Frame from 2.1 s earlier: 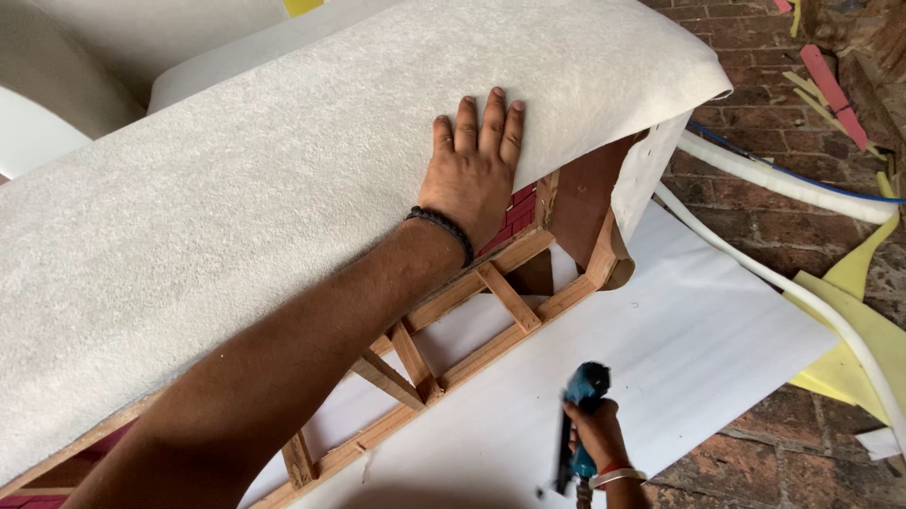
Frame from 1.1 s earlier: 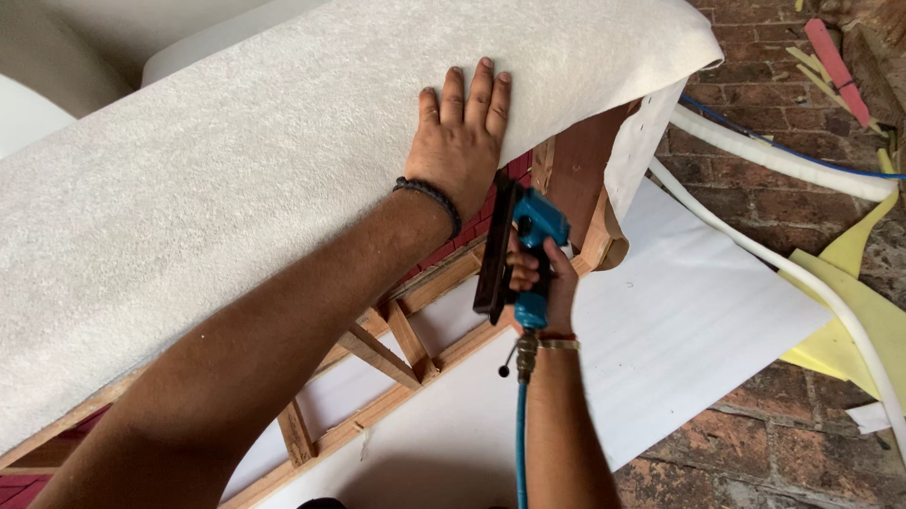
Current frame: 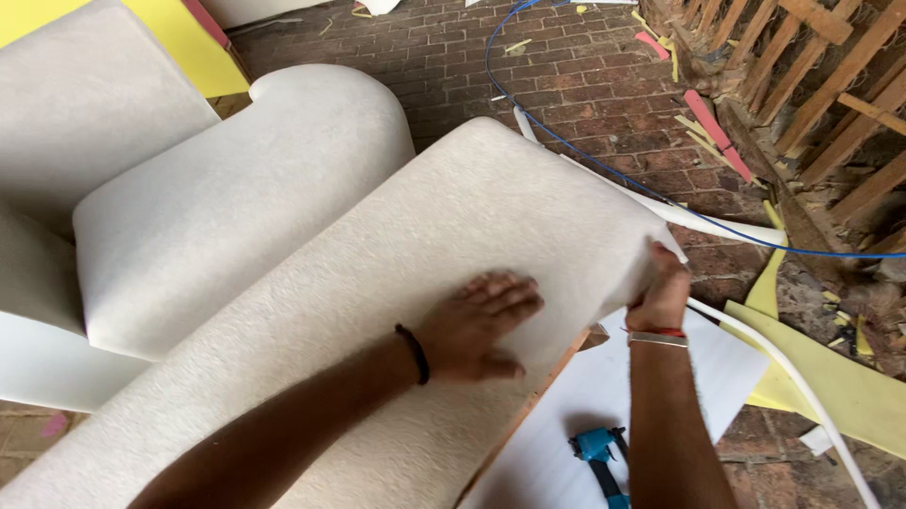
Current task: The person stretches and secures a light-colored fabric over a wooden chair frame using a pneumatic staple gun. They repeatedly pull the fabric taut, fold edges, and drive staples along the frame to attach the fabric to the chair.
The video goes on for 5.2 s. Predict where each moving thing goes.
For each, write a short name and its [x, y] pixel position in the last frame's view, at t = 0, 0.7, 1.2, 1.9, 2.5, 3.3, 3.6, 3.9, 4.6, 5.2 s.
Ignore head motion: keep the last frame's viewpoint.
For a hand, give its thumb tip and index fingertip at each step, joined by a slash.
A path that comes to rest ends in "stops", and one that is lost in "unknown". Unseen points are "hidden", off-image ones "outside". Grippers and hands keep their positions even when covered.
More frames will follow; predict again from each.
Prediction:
blue pneumatic staple gun: [600, 458] [600, 458] [600, 458] [600, 458] [600, 458] [600, 458] [607, 450] [614, 442] [660, 368] [690, 306]
cream upholstery fabric: [396, 318] [425, 274] [435, 293] [423, 296] [430, 309] [415, 284] [438, 290] [457, 289] [452, 292] [441, 295]
left hand: [519, 371]/[533, 297] [635, 293]/[634, 242] [634, 307]/[643, 256] [647, 324]/[656, 253] [395, 180]/[378, 184] [663, 271]/[639, 211] [639, 264]/[615, 216] [624, 265]/[606, 218] [628, 263]/[612, 210] [610, 250]/[607, 213]
right hand: [659, 244]/[651, 240] [679, 280]/[655, 243] [662, 268]/[649, 271] [665, 264]/[645, 259] [669, 249]/[649, 248] [648, 254]/[628, 260] [638, 258]/[617, 270] [587, 418]/[603, 420] [624, 370]/[626, 368] [650, 305]/[651, 303]

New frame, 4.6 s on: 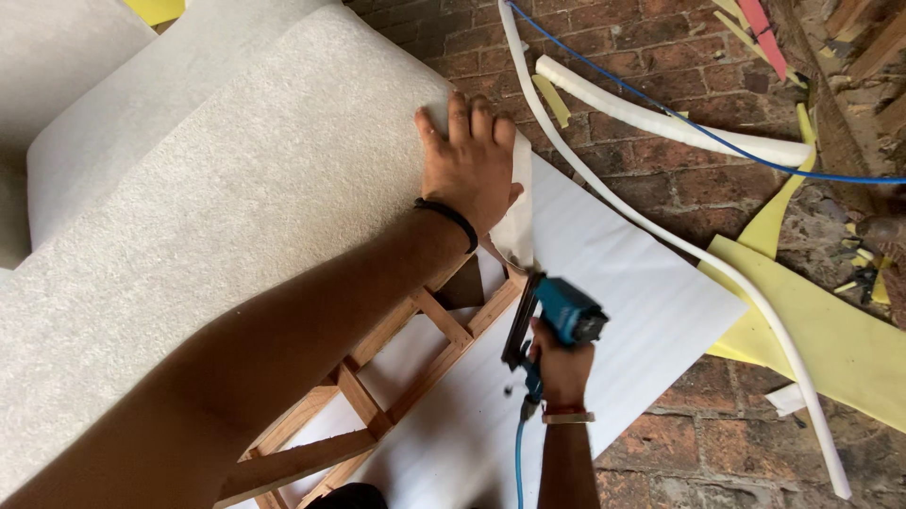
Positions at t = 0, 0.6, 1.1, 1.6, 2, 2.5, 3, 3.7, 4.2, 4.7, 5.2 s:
blue pneumatic staple gun: [552, 322] [562, 248] [549, 141] [211, 169] [233, 170] [233, 170] [233, 170] [221, 162] [592, 262] [491, 270] [466, 303]
cream upholstery fabric: [255, 233] [248, 236] [219, 272] [141, 322] [184, 302] [203, 284] [187, 291] [176, 305] [191, 280] stops
left hand: [517, 189]/[493, 114] [496, 172]/[491, 120] [536, 206]/[518, 121] [363, 387]/[376, 282] [412, 233]/[397, 155] [435, 239]/[430, 161] [468, 230]/[464, 152] [508, 214]/[502, 152] [454, 225]/[481, 150] [446, 234]/[470, 159] [441, 274]/[461, 170]
right hand: [531, 319]/[538, 316] [538, 245]/[543, 241] [541, 197]/[574, 133] [263, 201]/[212, 172] [506, 219]/[481, 204] [518, 225]/[492, 216] [476, 203]/[469, 191] [267, 220]/[211, 139] [587, 241]/[586, 244] [523, 247]/[503, 262] [500, 278]/[468, 286]

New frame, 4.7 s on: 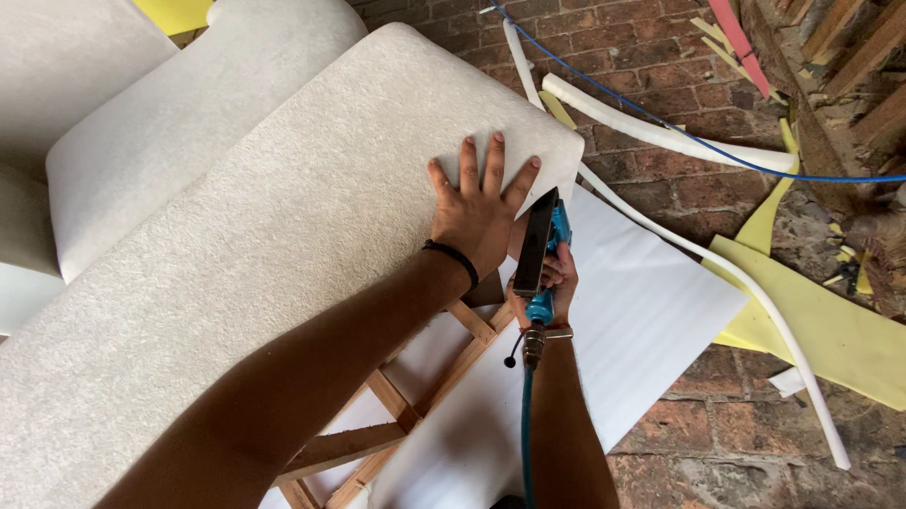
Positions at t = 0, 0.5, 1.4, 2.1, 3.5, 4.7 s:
blue pneumatic staple gun: [544, 254] [521, 284] [333, 121] [309, 167] stops
cream upholstery fabric: [290, 254] [287, 256] [141, 345] [195, 371] outside [18, 506]
left hand: [507, 222]/[531, 157] [502, 257]/[522, 166] [313, 369]/[305, 270] [117, 249]/[149, 231] outside outside
right hand: [566, 236]/[549, 249] [545, 265]/[518, 271] [346, 162]/[320, 115] [340, 254]/[338, 222] [172, 507]/outside [218, 494]/[250, 454]

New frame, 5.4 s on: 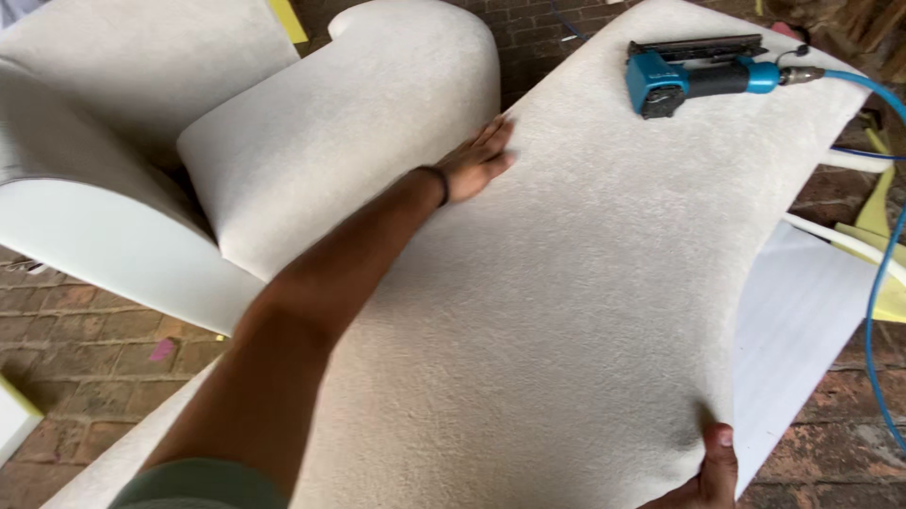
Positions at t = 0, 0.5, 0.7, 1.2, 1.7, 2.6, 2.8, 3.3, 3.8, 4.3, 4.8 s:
blue pneumatic staple gun: [694, 75] [694, 75] [694, 75] [694, 75] [694, 75] [722, 70] [724, 73] [828, 189] [780, 407] [749, 390] [765, 353]
cream upholstery fabric: [524, 304] [501, 306] [515, 306] [516, 276] [505, 283] [496, 298] [488, 292] [500, 300] [519, 300] [525, 291] [526, 289]
left hand: [517, 154]/[511, 119] [700, 330]/[705, 260] [693, 331]/[693, 262] [725, 297]/[727, 217] [733, 294]/[746, 232] [670, 323]/[712, 253] [667, 330]/[709, 255] [670, 336]/[708, 258] [682, 335]/[702, 259] [655, 341]/[690, 264] [662, 341]/[700, 264]
right hand: [717, 396]/[691, 373] [727, 383]/[671, 356] [760, 295]/[692, 283] [710, 312]/[675, 311] [713, 316]/[676, 318] [656, 137]/[689, 69] [631, 132]/[686, 40] [736, 229]/[777, 186] [732, 398]/[687, 379] [700, 383]/[675, 376] [706, 345]/[689, 337]

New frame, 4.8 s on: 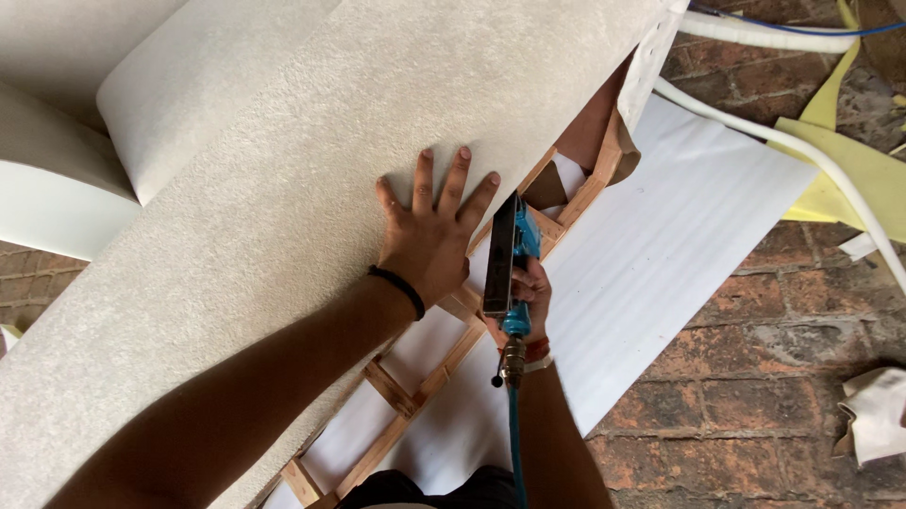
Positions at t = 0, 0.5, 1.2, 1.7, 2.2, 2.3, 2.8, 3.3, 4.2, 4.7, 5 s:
blue pneumatic staple gun: [512, 263] outside [136, 197] [136, 197] [136, 197] [136, 197] [271, 119] [369, 63] outside [340, 478] [394, 449]
cream upholstery fabric: [297, 219] [224, 253] [244, 322] [255, 354] [206, 355] [218, 351] [195, 365] [166, 358] [138, 437] [141, 421] [157, 385]
left hand: [460, 258]/[492, 178] [478, 261]/[479, 173] [167, 209]/[195, 185] [188, 189]/[213, 157] [313, 441]/[346, 370] [326, 446]/[355, 379] [329, 431]/[317, 356] [301, 418]/[300, 342] [306, 398]/[296, 345] [321, 415]/[296, 350] [298, 407]/[292, 352]
right hand: [536, 258]/[517, 252] [466, 76]/outside [380, 364]/[407, 394] [381, 418]/[404, 402] [427, 428]/[424, 405] [437, 428]/[435, 406] [371, 376]/[362, 346] [448, 92]/[462, 18] [397, 438]/[373, 447] [361, 423]/[360, 444] [433, 403]/[408, 406]

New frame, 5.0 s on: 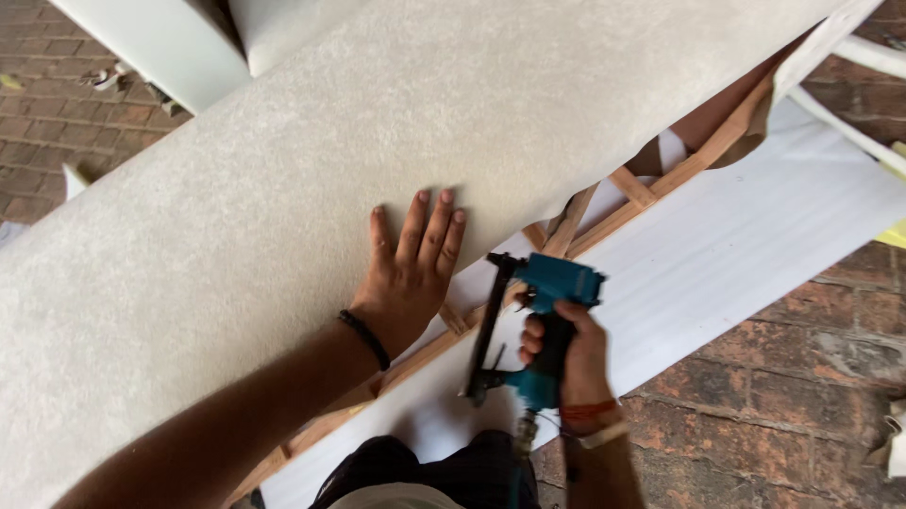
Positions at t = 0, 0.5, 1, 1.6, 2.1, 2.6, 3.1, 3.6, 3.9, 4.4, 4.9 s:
blue pneumatic staple gun: [535, 322] outside outside outside outside outside outside outside outside [657, 40] [633, 249]
cream upholstery fabric: [326, 205] [342, 163] [362, 147] [368, 148] [389, 132] [396, 136] [368, 151] [385, 139] [401, 132] [409, 130] [407, 143]
left hand: [433, 269]/[457, 208] [521, 187]/[507, 112] [532, 175]/[529, 104] [526, 177]/[526, 108] [536, 184]/[544, 113] [615, 206]/[646, 154] [513, 205]/[511, 137] [618, 194]/[631, 128] [596, 184]/[631, 125] [589, 201]/[633, 129] [594, 209]/[627, 130]
right hand: [559, 300]/[525, 301] [589, 28]/outside [601, 207]/[569, 211] [616, 193]/[601, 203] [632, 178]/[606, 173] [627, 199]/[600, 196] [628, 188]/[599, 184] [624, 187]/[598, 176] [642, 45]/[689, 6] [608, 90]/[681, 35] [623, 240]/[615, 235]

